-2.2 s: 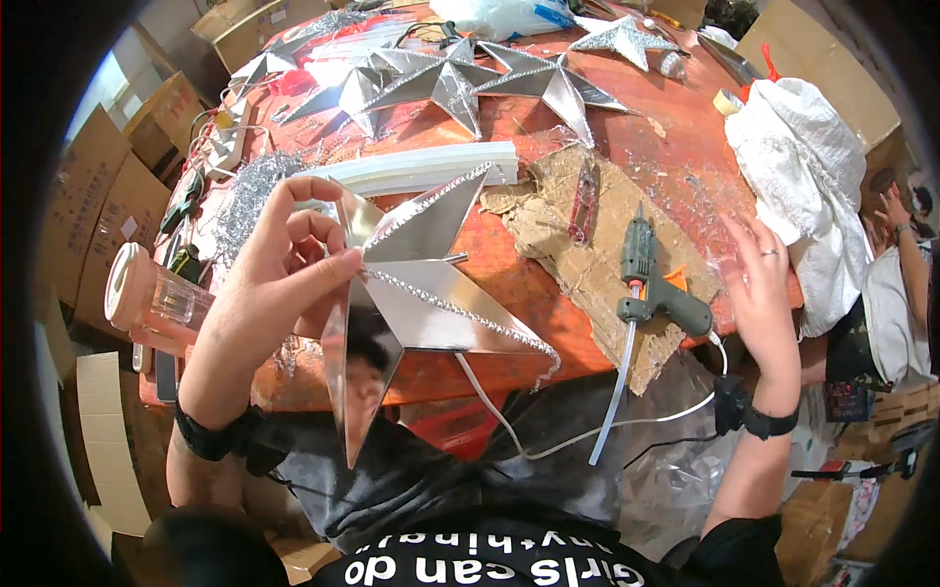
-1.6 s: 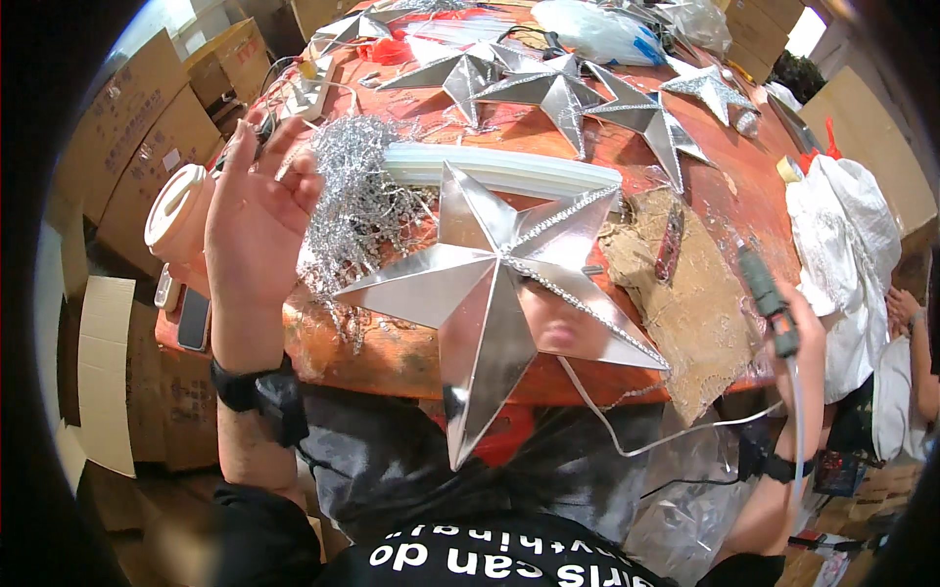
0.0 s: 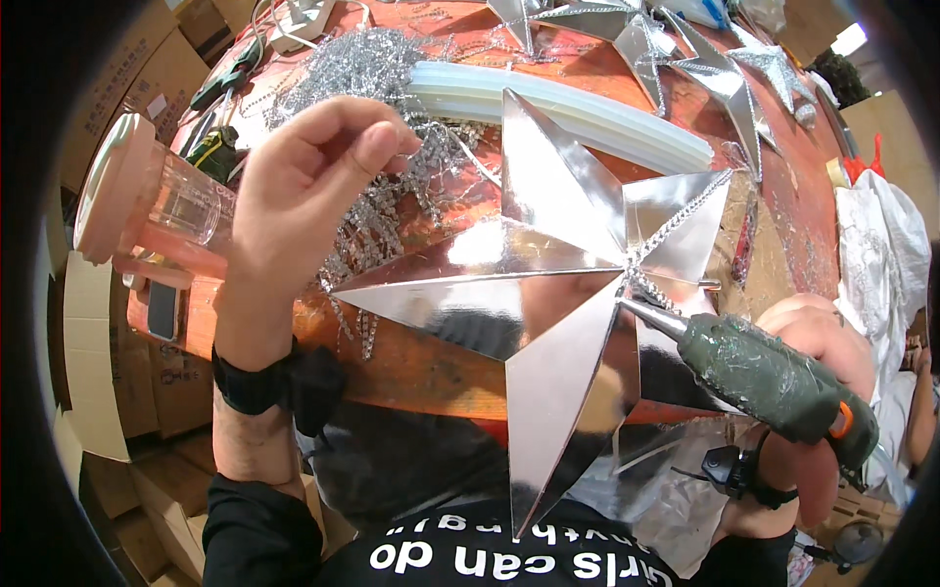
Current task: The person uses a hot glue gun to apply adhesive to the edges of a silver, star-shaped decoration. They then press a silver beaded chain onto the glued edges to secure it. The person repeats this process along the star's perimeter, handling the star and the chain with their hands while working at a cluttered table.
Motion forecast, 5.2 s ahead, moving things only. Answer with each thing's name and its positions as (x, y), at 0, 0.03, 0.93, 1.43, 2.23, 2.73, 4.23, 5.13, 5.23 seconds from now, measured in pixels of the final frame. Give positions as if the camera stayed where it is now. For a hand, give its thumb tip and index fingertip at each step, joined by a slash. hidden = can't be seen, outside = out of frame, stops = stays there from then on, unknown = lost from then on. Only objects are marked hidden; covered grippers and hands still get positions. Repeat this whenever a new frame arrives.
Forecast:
green hot glue gun: (764, 382) (762, 381) (715, 477) (684, 537) (646, 569) (749, 579) (758, 333) stops
left hand: (384, 125)/(399, 136) (387, 126)/(404, 137) (390, 123)/(402, 131) (339, 107)/(345, 148) (342, 84)/(366, 74) (354, 121)/(353, 75) (343, 414)/(265, 378) (697, 570)/(704, 538) (704, 573)/(681, 532)
right hand: (787, 454)/(767, 358) (785, 440)/(767, 360) (733, 461)/(754, 427) (708, 495)/(735, 481) (692, 526)/(712, 512) (733, 570)/(759, 529) (873, 351)/(873, 342) (714, 530)/(755, 526) (710, 529)/(746, 533)

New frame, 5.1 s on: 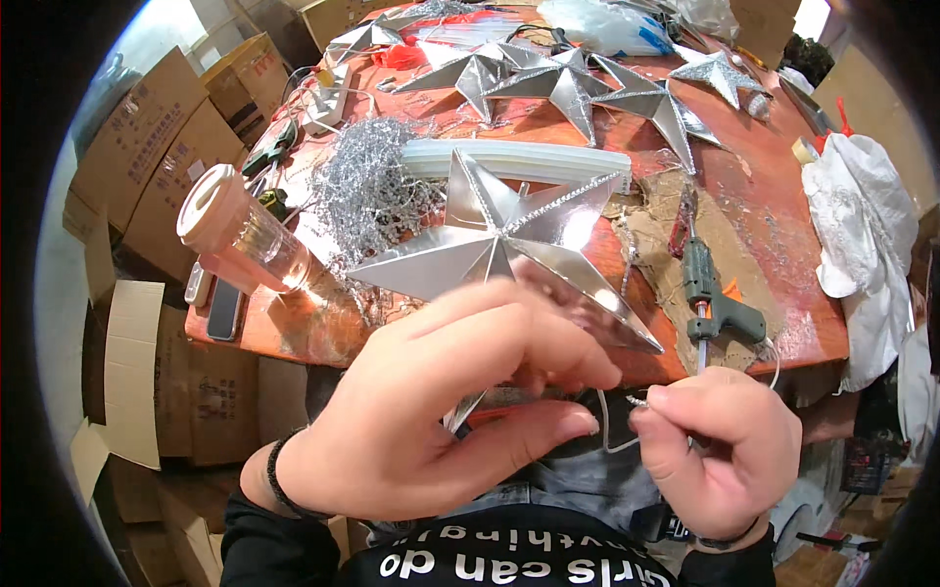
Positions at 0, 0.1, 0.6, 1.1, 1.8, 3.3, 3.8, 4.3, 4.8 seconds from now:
silver beaded chain: (637, 401) (626, 406) (643, 428) hidden hidden (469, 402) (566, 402) (579, 352) (562, 348)
left hand: (580, 418)/(576, 384) (581, 413)/(571, 396) (529, 308)/(494, 323) (545, 404)/(473, 409) (543, 466)/(478, 423) (615, 422)/(579, 373) (601, 393)/(595, 378) (530, 275)/(515, 261) (480, 241)/(483, 233)
right hand: (631, 422)/(659, 400) (627, 421)/(647, 404) (648, 406)/(674, 382) (620, 439)/(633, 414) (585, 494)/(608, 471) (615, 448)/(619, 430) (644, 409)/(646, 373) (675, 369)/(677, 357) (675, 353)/(678, 345)

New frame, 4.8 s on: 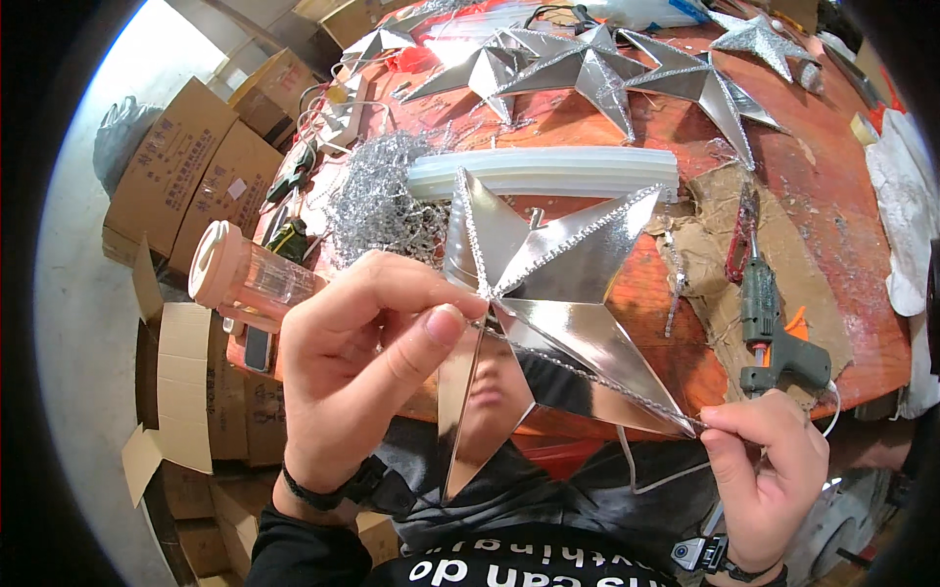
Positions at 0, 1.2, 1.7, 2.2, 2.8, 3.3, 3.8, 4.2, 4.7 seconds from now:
green hot glue gun: (768, 332) (768, 332) (768, 332) (768, 332) (768, 332) (768, 332) (766, 327) (866, 269) (640, 393)
silver beaded chain: (602, 382) (603, 370) (608, 357) (603, 369) (593, 370) (597, 374) (604, 341) stops
left hand: (455, 318)/(463, 301) (491, 302)/(488, 267) (483, 297)/(485, 282) (489, 294)/(486, 283) (482, 293)/(479, 278) (480, 279)/(478, 271) (257, 161)/(271, 114) (374, 188)/(388, 150) (392, 187)/(392, 149)
right hand: (715, 428)/(718, 422) (723, 419)/(725, 402) (730, 433)/(729, 418) (714, 471)/(707, 446) (707, 467)/(701, 444) (706, 478)/(717, 467) (786, 390)/(797, 324) (882, 378)/(850, 267) (640, 438)/(698, 369)

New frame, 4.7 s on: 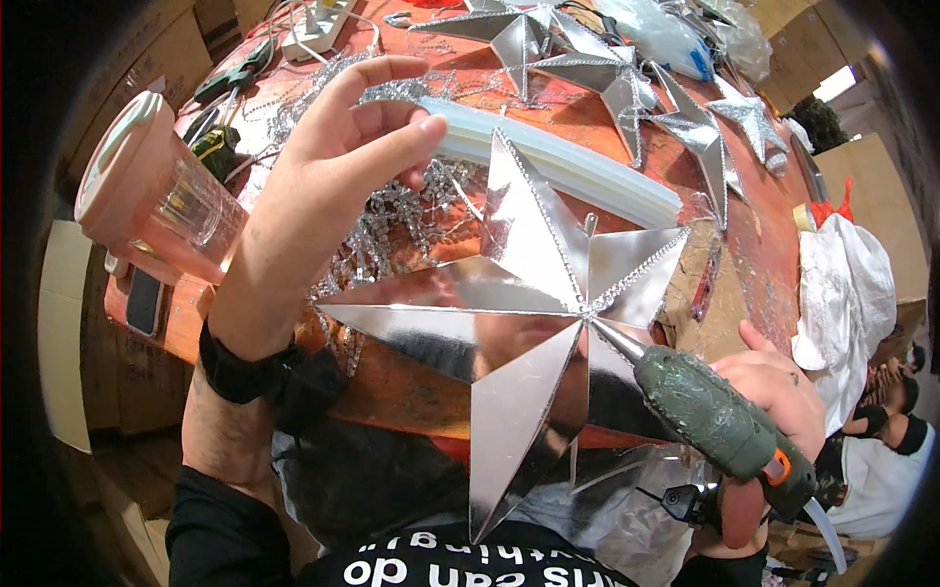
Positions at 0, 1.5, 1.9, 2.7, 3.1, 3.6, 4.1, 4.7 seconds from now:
large silver star: (585, 314) (585, 314) (585, 314) (585, 314) (585, 314) (585, 314) (535, 296) (573, 288)
green hot glue gun: (715, 418) (681, 489) (649, 540) (621, 575) outside (778, 435) (742, 350) (751, 356)
silver beaded chain: (642, 269) (642, 269) (642, 269) (642, 269) (642, 269) (642, 269) (594, 218) (564, 208)
silver beaded chain: (624, 335) (624, 335) (624, 335) (624, 335) (624, 335) (624, 335) (635, 300) (665, 229)
left hand: (436, 121)/(431, 74) (439, 125)/(451, 127) (439, 122)/(456, 125) (454, 104)/(455, 123) (459, 111)/(461, 119) (428, 155)/(423, 186) (415, 338)/(417, 342) (506, 407)/(497, 412)
right hand: (713, 452)/(719, 396) (691, 483)/(702, 457) (665, 515)/(683, 480) (648, 551)/(655, 532) (635, 560)/(634, 543) (749, 485)/(760, 420) (738, 388)/(760, 360) (724, 475)/(738, 462)

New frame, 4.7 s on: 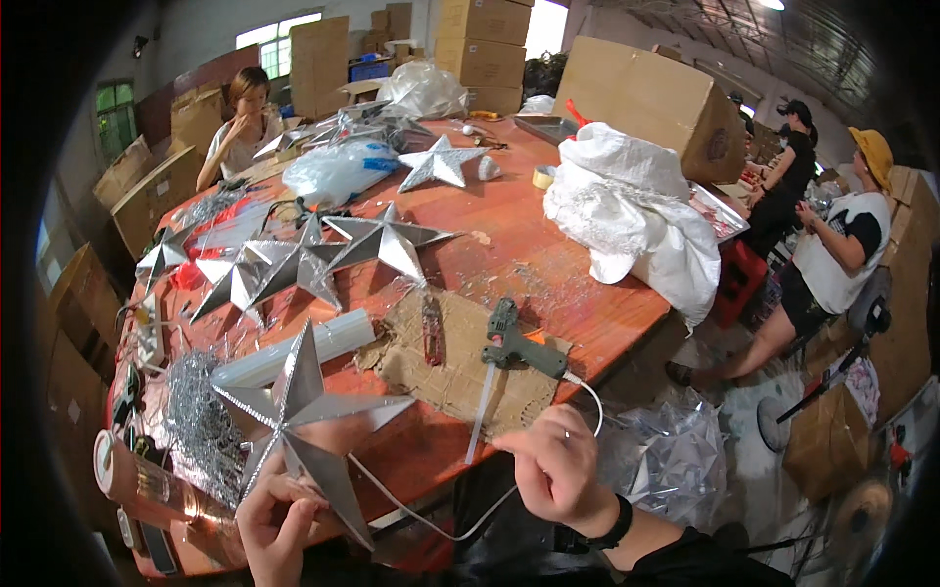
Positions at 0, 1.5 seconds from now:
large silver star: (280, 429) (308, 407)
left hand: (308, 498)/(309, 503) (284, 539)/(261, 527)
right hand: (526, 449)/(509, 436) (481, 565)/(457, 560)

